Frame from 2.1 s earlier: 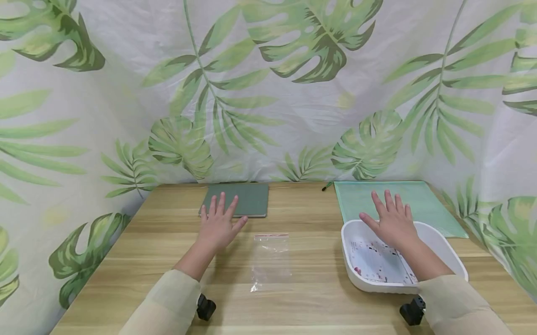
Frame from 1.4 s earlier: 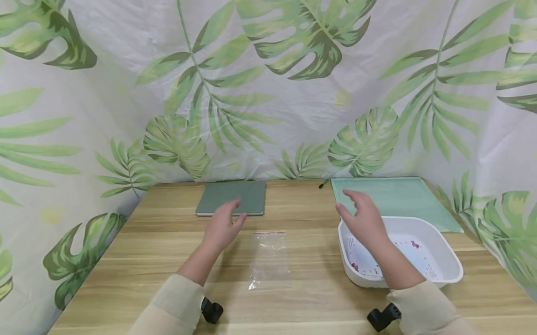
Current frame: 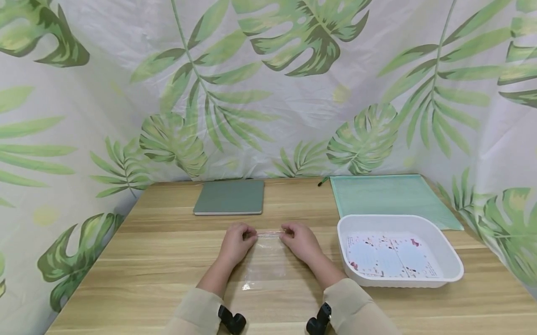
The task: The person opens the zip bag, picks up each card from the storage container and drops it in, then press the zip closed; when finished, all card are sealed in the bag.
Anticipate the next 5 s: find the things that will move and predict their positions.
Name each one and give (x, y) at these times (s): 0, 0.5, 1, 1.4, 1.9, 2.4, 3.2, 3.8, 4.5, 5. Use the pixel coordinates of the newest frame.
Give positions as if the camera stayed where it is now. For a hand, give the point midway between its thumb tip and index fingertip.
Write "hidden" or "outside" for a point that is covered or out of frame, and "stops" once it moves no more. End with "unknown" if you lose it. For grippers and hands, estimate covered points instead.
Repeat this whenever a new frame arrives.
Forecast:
clear plastic zip bag: (266, 260) (264, 264) (263, 265) (265, 260) (269, 250) (271, 246) (272, 245) (273, 245) (270, 248) (277, 240)
left hand: (247, 234) (249, 228) (259, 226) (263, 221) (270, 220) (270, 223) (269, 224) (269, 224) (260, 228) (271, 231)
right hand: (270, 230) (274, 236) (273, 243) (274, 243) (276, 239) (274, 242) (274, 240) (276, 240) (284, 236) (280, 239)

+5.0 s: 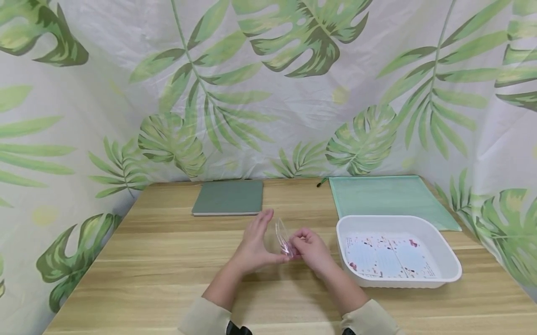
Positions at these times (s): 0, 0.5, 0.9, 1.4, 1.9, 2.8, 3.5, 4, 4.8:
right hand: (280, 239) (279, 239) (278, 238) (268, 245) (272, 242) (327, 214) (354, 235) (350, 243) (356, 232)

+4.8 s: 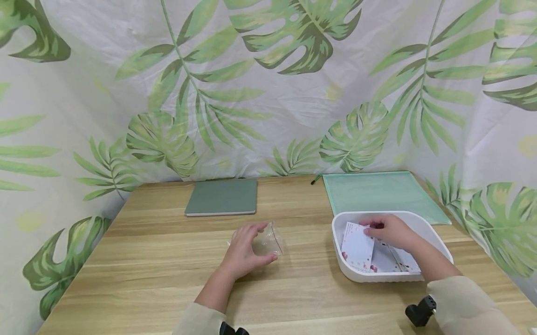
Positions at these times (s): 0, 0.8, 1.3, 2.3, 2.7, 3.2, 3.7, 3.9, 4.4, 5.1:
white floral card: (357, 246) (323, 218) (294, 226) (270, 236) (266, 239) (263, 241) stops
right hand: (351, 229) (333, 208) (303, 216) (277, 231) (272, 236) (268, 238) (275, 234) (294, 226) (349, 217) (355, 243)

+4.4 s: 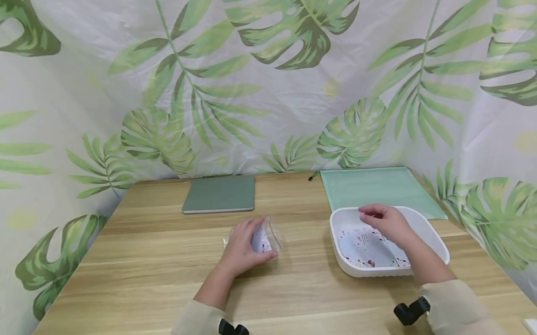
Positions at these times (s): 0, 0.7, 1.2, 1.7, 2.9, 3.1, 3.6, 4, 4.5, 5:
white floral card: (378, 248) (379, 248) (379, 247) (377, 242) (322, 218) (305, 222) (290, 231) (277, 234) (271, 235) (264, 238)
right hand: (347, 213) (352, 239) (354, 234) (358, 220) (331, 205) (314, 209) (295, 216) (281, 218) (277, 228) (268, 231)

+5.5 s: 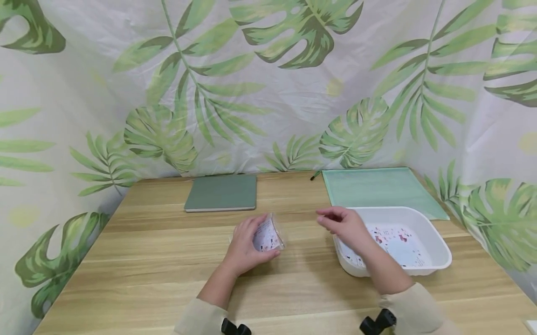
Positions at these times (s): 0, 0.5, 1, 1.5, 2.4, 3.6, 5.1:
white floral card: (404, 248) (404, 248) (403, 250) (403, 250) (390, 224) (297, 230) (266, 236)
right hand: (308, 215) (369, 227) (375, 241) (376, 240) (383, 209) (302, 214) (269, 231)

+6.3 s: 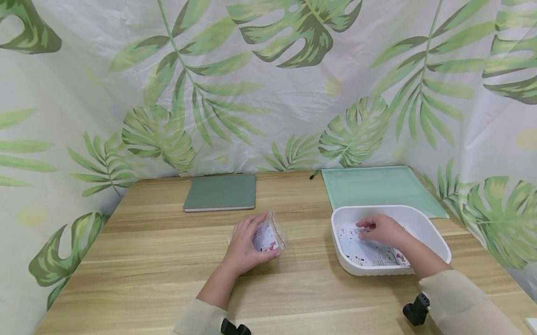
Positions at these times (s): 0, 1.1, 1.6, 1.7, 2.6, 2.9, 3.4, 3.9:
white floral card: (362, 246) (364, 244) (365, 225) (363, 221) (300, 217) (296, 225) (282, 231) (271, 234)
right hand: (347, 232) (350, 230) (364, 210) (363, 205) (309, 209) (305, 214) (288, 218) (276, 225)

